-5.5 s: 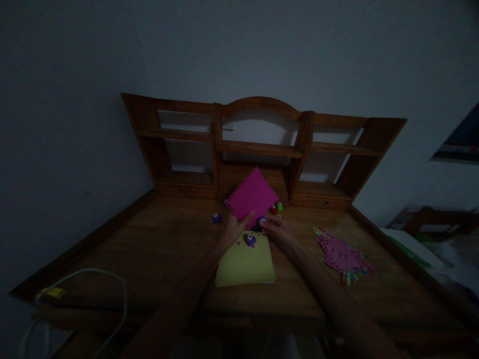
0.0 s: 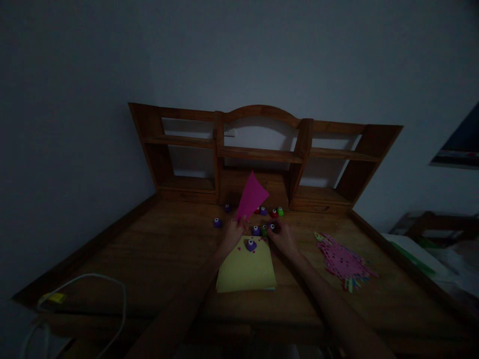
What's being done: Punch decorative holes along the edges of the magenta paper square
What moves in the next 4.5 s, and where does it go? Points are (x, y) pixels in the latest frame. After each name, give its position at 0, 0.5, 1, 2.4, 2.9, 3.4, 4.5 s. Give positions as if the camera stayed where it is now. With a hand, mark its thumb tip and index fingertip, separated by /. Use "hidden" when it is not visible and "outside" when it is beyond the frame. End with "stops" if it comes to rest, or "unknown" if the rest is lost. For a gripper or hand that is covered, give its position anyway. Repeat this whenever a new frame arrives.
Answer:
magenta paper square: (251, 196) (256, 203) (252, 197) hidden (235, 196) (227, 200) (229, 201)
right hand: (269, 228)/(269, 224) (271, 227)/(271, 222) (270, 233)/(268, 228) (271, 236)/(267, 229) (271, 232)/(267, 228) (270, 228)/(267, 228) (256, 240)/(255, 235)

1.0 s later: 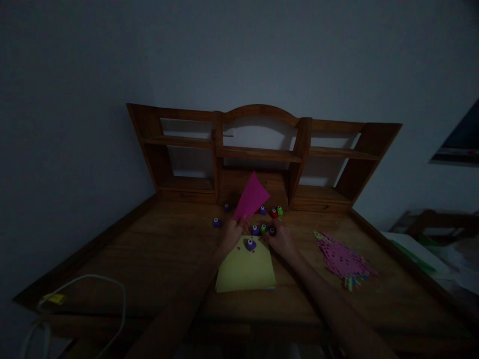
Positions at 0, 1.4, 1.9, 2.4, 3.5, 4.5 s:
magenta paper square: (251, 196) hidden (235, 196) (226, 200) stops
purple craft punch: (251, 244) (251, 244) (251, 244) (251, 244) (251, 244) (256, 233)
right hand: (269, 233)/(268, 228) (270, 235)/(266, 229) (271, 231)/(266, 228) (270, 227)/(267, 227) (256, 240)/(255, 235) (258, 238)/(256, 228)

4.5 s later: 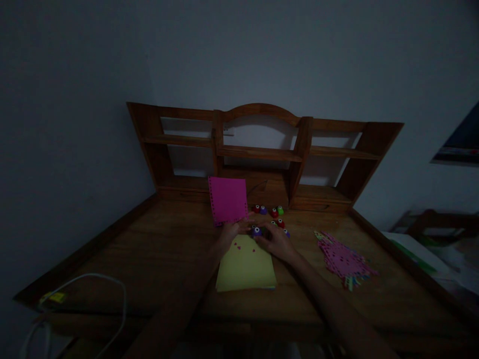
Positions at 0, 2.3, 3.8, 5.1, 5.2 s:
magenta paper square: (228, 200) (239, 193) (246, 212) (241, 203) (242, 203)
right hand: (258, 238)/(256, 227) (270, 219)/(271, 214) (270, 219)/(266, 218) (264, 223)/(262, 216) (265, 222)/(263, 216)

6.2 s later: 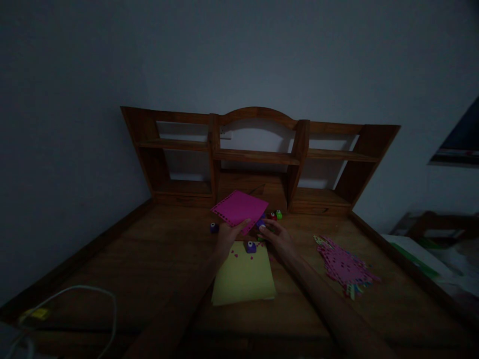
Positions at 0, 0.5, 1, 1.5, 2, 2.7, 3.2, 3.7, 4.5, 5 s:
magenta paper square: (240, 208) (242, 212) (249, 217) (248, 215) (248, 219) (248, 218) (250, 218) stops
left hand: (249, 222)/(244, 216) (250, 224)/(246, 219) (253, 227)/(250, 220) (254, 227)/(251, 218) (254, 228)/(251, 217) (256, 228)/(252, 215) (252, 222)/(251, 221) (248, 220)/(249, 225) stops

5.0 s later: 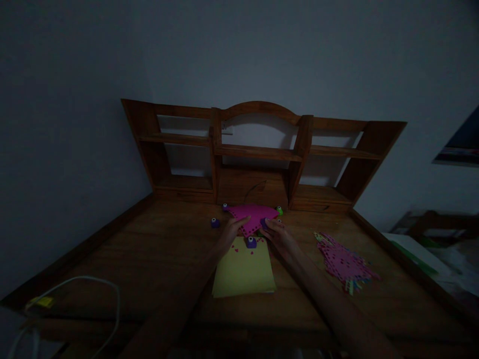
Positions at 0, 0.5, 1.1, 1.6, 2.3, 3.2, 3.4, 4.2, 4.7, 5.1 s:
magenta paper square: (252, 216) (253, 214) (248, 212) (249, 216) (248, 208) (238, 196) (240, 197) (247, 200) (249, 201) (251, 203)
purple craft punch: (263, 222) (265, 224) (261, 224) (268, 220) (276, 215) (267, 218) (261, 223) stops
left hand: (249, 219)/(250, 222) (251, 219)/(253, 220) (253, 217)/(254, 213) (250, 217)/(251, 211) (248, 215)/(248, 209) (245, 210)/(247, 210) (249, 214)/(249, 214) (251, 217)/(250, 219) stops
right hand: (267, 223)/(268, 222) (267, 224)/(267, 222) (264, 224)/(265, 221) (272, 219)/(271, 217) (282, 212)/(276, 212) (267, 222)/(268, 214) (262, 226)/(261, 217) (263, 224)/(263, 219) (264, 224)/(266, 218) (264, 224)/(264, 223)

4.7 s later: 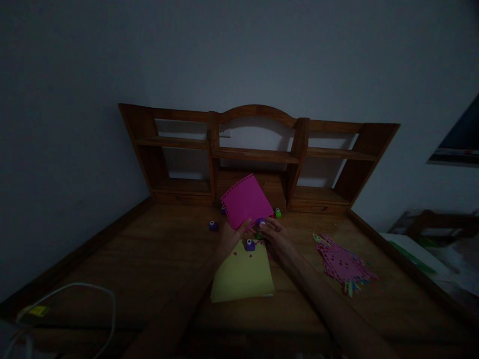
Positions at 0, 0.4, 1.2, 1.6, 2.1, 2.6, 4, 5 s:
purple craft punch: (260, 223) (260, 226) (259, 229) (260, 229) (259, 229) (257, 229) (269, 229) (268, 229)

